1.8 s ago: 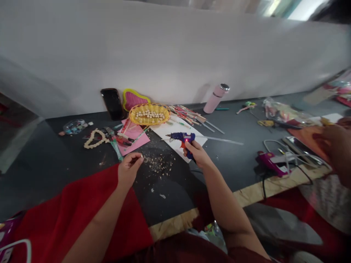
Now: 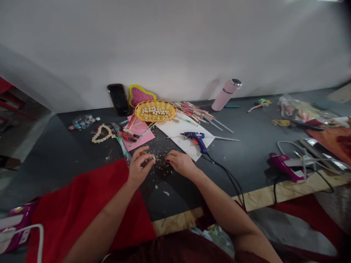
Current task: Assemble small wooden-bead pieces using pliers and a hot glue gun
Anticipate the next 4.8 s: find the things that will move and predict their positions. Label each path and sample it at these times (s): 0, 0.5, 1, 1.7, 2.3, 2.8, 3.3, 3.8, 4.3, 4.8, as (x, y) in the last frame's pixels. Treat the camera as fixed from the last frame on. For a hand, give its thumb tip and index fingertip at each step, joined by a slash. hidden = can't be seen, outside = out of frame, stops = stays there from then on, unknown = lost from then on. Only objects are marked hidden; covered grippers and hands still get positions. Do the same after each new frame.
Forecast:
blue hot glue gun: (197, 137) (197, 137) (197, 137) (197, 137) (197, 137) (197, 137) (197, 136) (198, 137) (191, 134) (175, 147)
right hand: (169, 160)/(166, 162) (162, 159)/(161, 161) (161, 160)/(161, 162) (162, 160)/(161, 163) (161, 161)/(161, 164) (170, 156)/(166, 154) (197, 141)/(202, 137) (198, 142)/(203, 143) (189, 144)/(187, 142) (176, 159)/(174, 155)

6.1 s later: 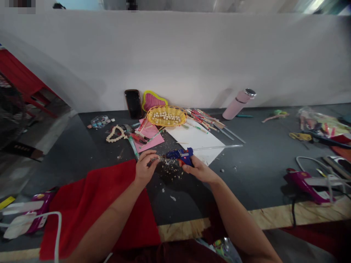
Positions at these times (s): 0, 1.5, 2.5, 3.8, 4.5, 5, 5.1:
blue hot glue gun: (183, 154) (206, 144) stops
small wooden-bead piece: (159, 158) (161, 156) (164, 161) (165, 163) (165, 163) (162, 160) (161, 159)
left hand: (157, 159)/(158, 157) (158, 159)/(159, 157) (162, 162)/(164, 161) (162, 164)/(166, 163) (163, 165)/(166, 163) (160, 162)/(161, 160) (160, 161)/(160, 160)
right hand: (183, 166)/(181, 163) (172, 158)/(169, 160) (168, 163)/(165, 162) (167, 165)/(164, 164) (167, 165)/(165, 165) (172, 158)/(168, 159) (175, 159)/(172, 158)

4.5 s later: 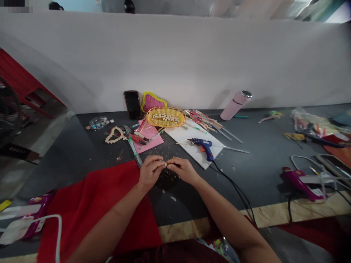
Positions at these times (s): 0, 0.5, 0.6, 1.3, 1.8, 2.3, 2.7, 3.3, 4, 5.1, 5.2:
right hand: (168, 166)/(165, 165) (172, 159)/(168, 159) (175, 160)/(172, 158) (169, 165)/(166, 161) (171, 164)/(166, 162) (169, 167)/(165, 164) stops

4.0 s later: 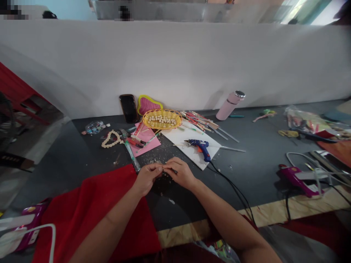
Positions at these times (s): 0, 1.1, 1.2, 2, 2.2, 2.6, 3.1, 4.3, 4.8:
small wooden-bead piece: (163, 168) (162, 168) (162, 168) (162, 168) (162, 167) (162, 168) (161, 168) (146, 164) (144, 162)
left hand: (163, 168)/(165, 169) (163, 168)/(163, 170) (162, 168)/(163, 170) (162, 167)/(164, 166) (162, 167)/(163, 166) (162, 168)/(163, 168) (163, 169)/(163, 171) (146, 166)/(147, 165) (145, 161)/(146, 162)
right hand: (165, 169)/(163, 168) (165, 169)/(162, 169) (165, 168)/(162, 169) (165, 172)/(162, 168) (166, 171)/(162, 167) (166, 170)/(162, 166) (165, 170)/(160, 170) (179, 160)/(186, 168) (179, 158)/(179, 158)

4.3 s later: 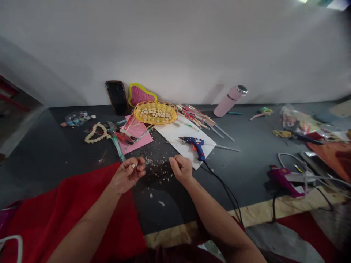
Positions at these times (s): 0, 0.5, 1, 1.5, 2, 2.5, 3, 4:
blue hot glue gun: (197, 143) (197, 143) (197, 143) (197, 143) (197, 143) (202, 136) (201, 139) (178, 157)
small wooden-bead piece: (133, 166) (131, 163) (131, 162) (137, 165) (147, 164) (150, 161) (152, 159) (149, 154)
left hand: (133, 169)/(134, 166) (132, 162)/(133, 163) (130, 162)/(131, 163) (138, 166)/(138, 165) (146, 165)/(147, 164) (152, 162)/(151, 160) (152, 159)/(152, 157) (149, 155)/(148, 154)
right hand: (171, 160)/(178, 170) (172, 158)/(171, 158) (166, 161)/(162, 159) (167, 159)/(163, 155) (196, 149)/(202, 147) (201, 146)/(203, 145) (205, 145)/(196, 146) (180, 166)/(175, 158)

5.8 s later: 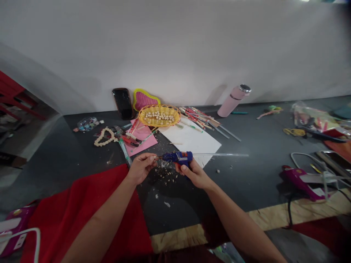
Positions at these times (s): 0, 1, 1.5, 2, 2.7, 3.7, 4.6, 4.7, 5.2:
small wooden-bead piece: (155, 156) (149, 153) (148, 152) (142, 151) (159, 160) (163, 165) stops
left hand: (154, 157)/(154, 156) (148, 154)/(149, 152) (147, 153)/(147, 152) (139, 151)/(140, 149) (157, 161)/(157, 159) (162, 166)/(162, 166) (163, 167)/(162, 167) (163, 167)/(162, 167) (161, 164)/(160, 166)

